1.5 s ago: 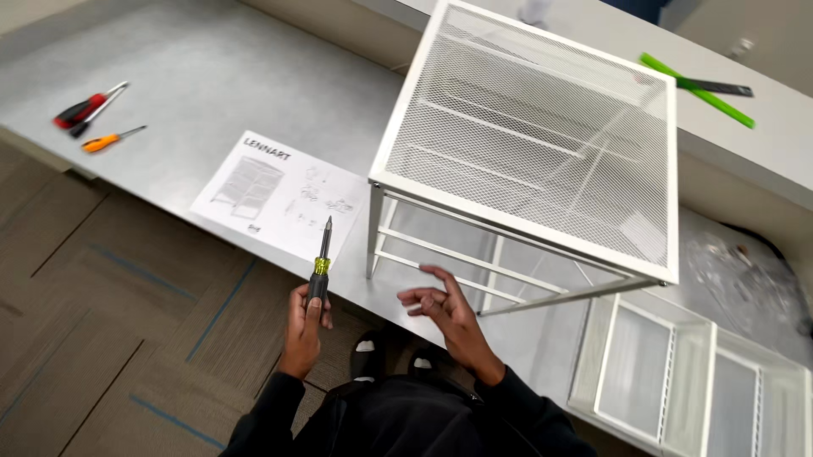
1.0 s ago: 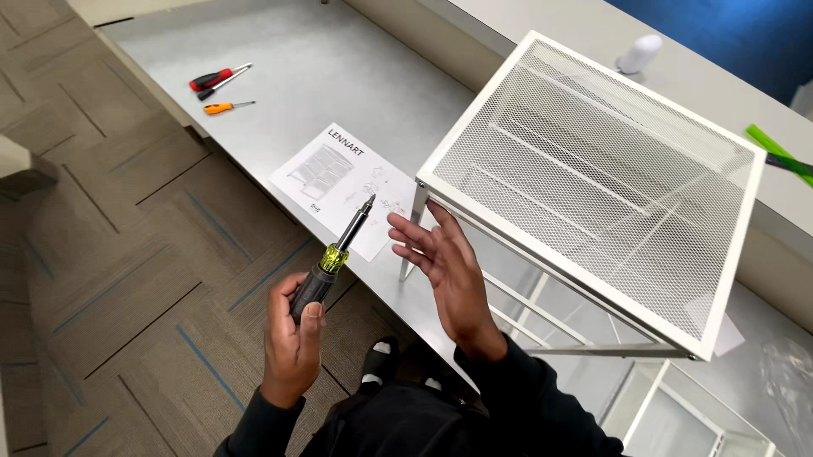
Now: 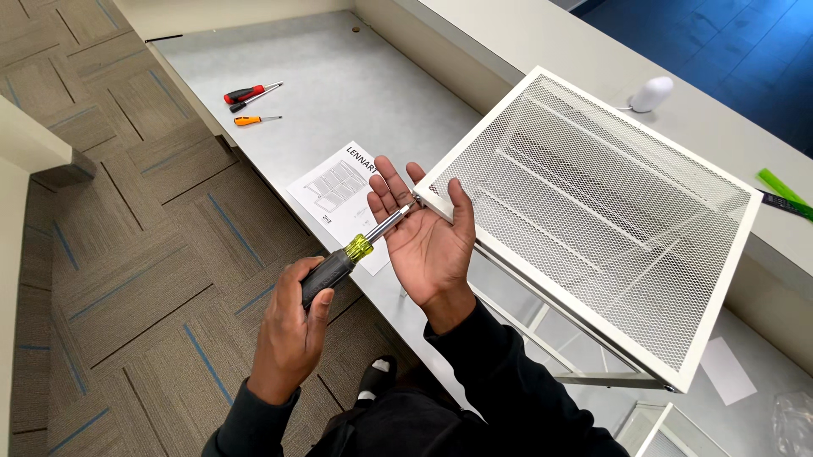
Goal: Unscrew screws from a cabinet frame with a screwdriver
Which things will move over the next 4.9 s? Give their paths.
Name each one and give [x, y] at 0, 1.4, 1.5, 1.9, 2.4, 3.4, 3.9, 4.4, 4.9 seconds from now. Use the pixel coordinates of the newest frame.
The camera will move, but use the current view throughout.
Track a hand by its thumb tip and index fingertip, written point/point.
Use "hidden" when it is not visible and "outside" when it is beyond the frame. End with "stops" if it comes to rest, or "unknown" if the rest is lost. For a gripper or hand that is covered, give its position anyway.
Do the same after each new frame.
left hand: [325, 294]/[318, 263] [314, 270]/[327, 287] [341, 279]/[326, 272] [337, 279]/[316, 256] [333, 295]/[318, 260] [328, 279]/[310, 251] [353, 291]/[310, 254] [347, 277]/[315, 251] [365, 284]/[326, 252]

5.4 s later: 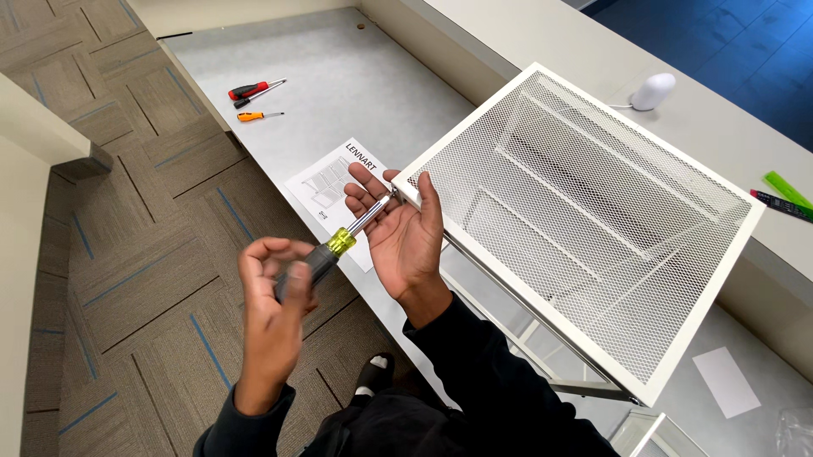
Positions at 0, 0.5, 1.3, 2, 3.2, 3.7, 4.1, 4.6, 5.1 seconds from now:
black and yellow screwdriver: [339, 242] [339, 240] [341, 241] [342, 242] [343, 240] [350, 240] [349, 249] [344, 260] [356, 267]
small silver screw: [394, 192] [394, 192] [396, 194] [398, 196] [402, 190] [406, 195] [414, 205] stops
left hand: [284, 264]/[282, 251] [300, 266]/[280, 248] [289, 263]/[279, 256] [318, 281]/[283, 257] [325, 276]/[289, 248] [318, 264]/[313, 253] [310, 272]/[307, 264] [305, 281]/[303, 275] [318, 289]/[327, 277]
right hand: [423, 174]/[386, 178] [424, 175]/[388, 177] [426, 178]/[392, 178] [429, 180]/[394, 179] [434, 176]/[401, 173] [435, 176]/[402, 171] [436, 176]/[401, 171] [438, 186]/[402, 164] [439, 196]/[404, 168]

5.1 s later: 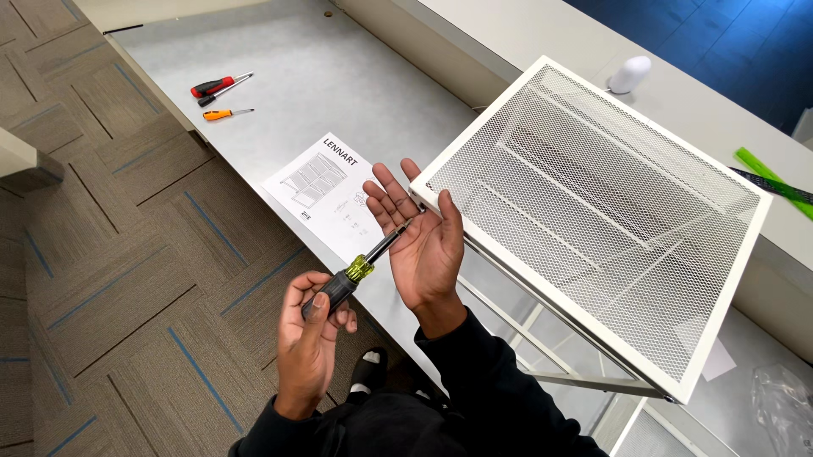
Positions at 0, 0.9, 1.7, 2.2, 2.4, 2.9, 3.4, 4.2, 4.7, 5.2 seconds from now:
black and yellow screwdriver: [358, 269] [377, 247] [380, 258] [313, 306] [300, 323] [268, 351] [283, 331] [411, 352] [456, 401] [503, 435]
small silver screw: [420, 207] [430, 224] [442, 275] [390, 286] [379, 271] hidden hidden hidden hidden hidden
left hand: [322, 295]/[328, 281] [384, 249]/[399, 233] [384, 262]/[397, 249] [325, 307]/[335, 302] [308, 322]/[320, 318] [282, 348]/[289, 344] [293, 331]/[302, 327] [414, 368]/[430, 371] [455, 424]/[474, 424] outside/[525, 440]
right hand: [444, 191]/[403, 164] [455, 216]/[416, 176] [461, 265]/[423, 227] [398, 267]/[369, 260] [380, 252]/[362, 254] [375, 234]/[369, 241] [368, 255]/[368, 252] [477, 366]/[468, 360] [552, 433]/[559, 424] [545, 429]/[560, 378]

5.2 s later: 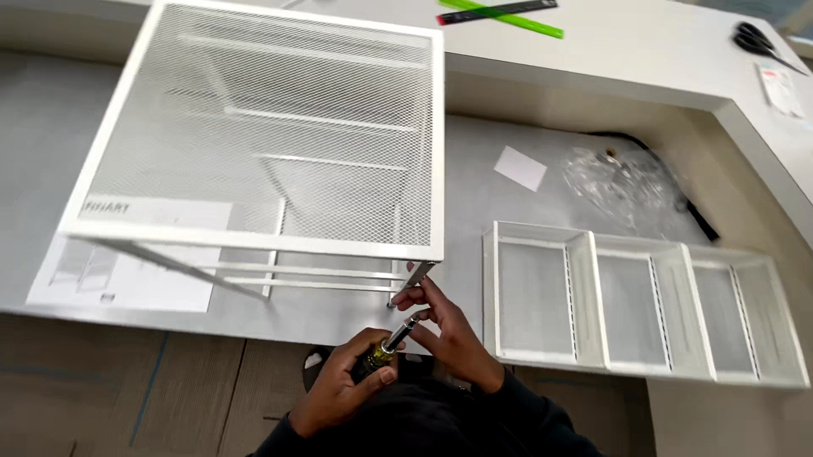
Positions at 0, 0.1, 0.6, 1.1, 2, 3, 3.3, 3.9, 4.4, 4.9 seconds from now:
black and yellow screwdriver: [380, 352] [377, 354] [364, 381] [369, 380] [368, 377] [359, 370] [360, 370] [367, 369] [373, 371] [372, 378]
small silver screw: hidden hidden hidden [394, 298] [394, 298] [394, 285] [397, 284] [407, 285] stops
left hand: [394, 367]/[402, 341] [389, 367]/[395, 340] [382, 398]/[373, 362] [385, 407]/[356, 359] [386, 400]/[353, 361] [369, 393]/[350, 355] [386, 415]/[343, 376] [384, 424]/[331, 393] [383, 421]/[318, 393] [395, 421]/[316, 389]
right hand: [408, 320]/[401, 272] [403, 326]/[397, 288] [401, 321]/[391, 290] [436, 299]/[385, 297] [436, 283]/[377, 288] [429, 295]/[388, 276] [434, 275]/[382, 266] [436, 270]/[390, 267] [435, 272]/[393, 275] [432, 274]/[387, 272]

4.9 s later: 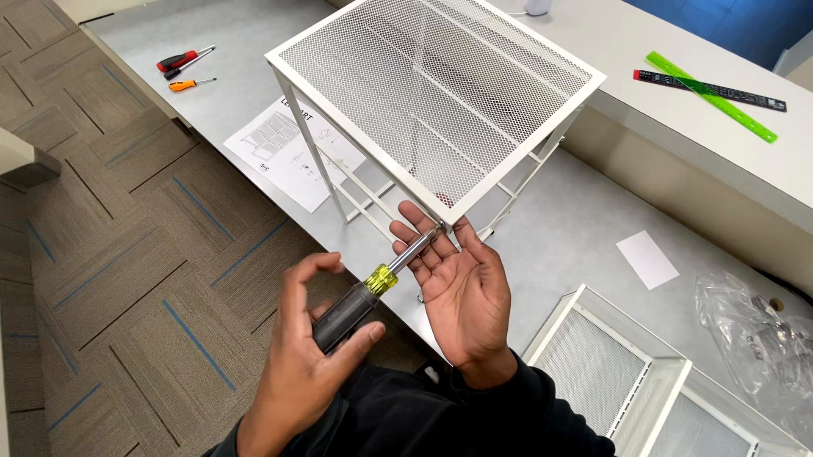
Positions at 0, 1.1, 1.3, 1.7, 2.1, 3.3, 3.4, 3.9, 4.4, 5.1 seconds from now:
black and yellow screwdriver: [379, 282] [383, 279] [382, 279] [385, 275] [386, 277] [388, 272] stops
small silver screw: [441, 227] [447, 222] [447, 220] [450, 216] [450, 219] [456, 215] stops
left hand: [373, 322]/[338, 261] [365, 324]/[340, 276] [377, 327]/[343, 269] [369, 314]/[345, 269] [370, 308]/[360, 273] [361, 296]/[353, 269] [382, 316]/[346, 265] [378, 311]/[341, 258] [377, 314]/[344, 258] [370, 302]/[362, 268]
right hand: [470, 232]/[438, 212] [474, 201]/[436, 183] [474, 197]/[445, 187] [484, 190]/[432, 168] [482, 193]/[428, 171] [492, 188]/[435, 165] [493, 188]/[436, 164] [495, 189]/[439, 165] stops

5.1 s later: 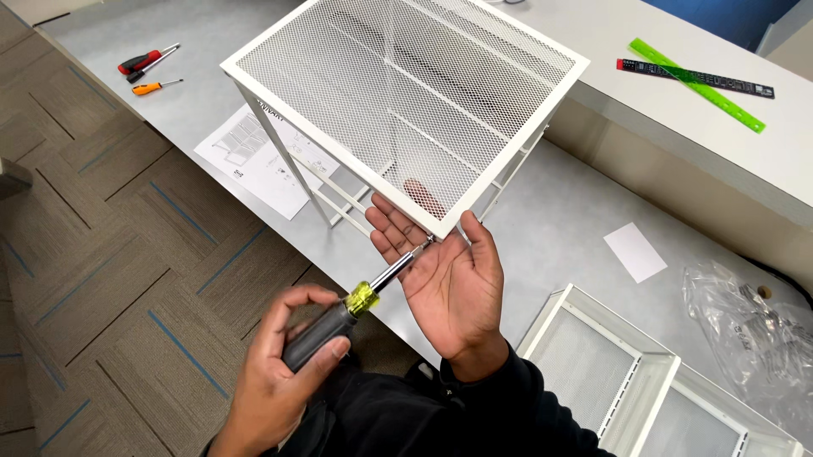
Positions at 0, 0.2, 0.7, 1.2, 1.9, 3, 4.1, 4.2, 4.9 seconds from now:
black and yellow screwdriver: [360, 300] [365, 300] [361, 301] [303, 304] [236, 278] [163, 245] [369, 296] [392, 309] [588, 284]
small silver screw: [429, 239] [431, 252] [419, 255] [443, 303] hidden hidden hidden hidden hidden
left hand: [339, 337]/[330, 298] [317, 317]/[325, 294] [316, 329]/[331, 296] [253, 337]/[278, 301] [185, 298]/[220, 274] [116, 255]/[150, 243] [295, 197]/[332, 177] [306, 169]/[341, 160] [322, 102]/[344, 112]
right hand: [465, 213]/[409, 186] [462, 212]/[405, 189] [467, 217]/[410, 190] [480, 293]/[453, 253] [323, 233]/[311, 242] [309, 201]/[319, 194] [368, 291]/[361, 283] [394, 303]/[388, 295] [622, 268]/[595, 265]

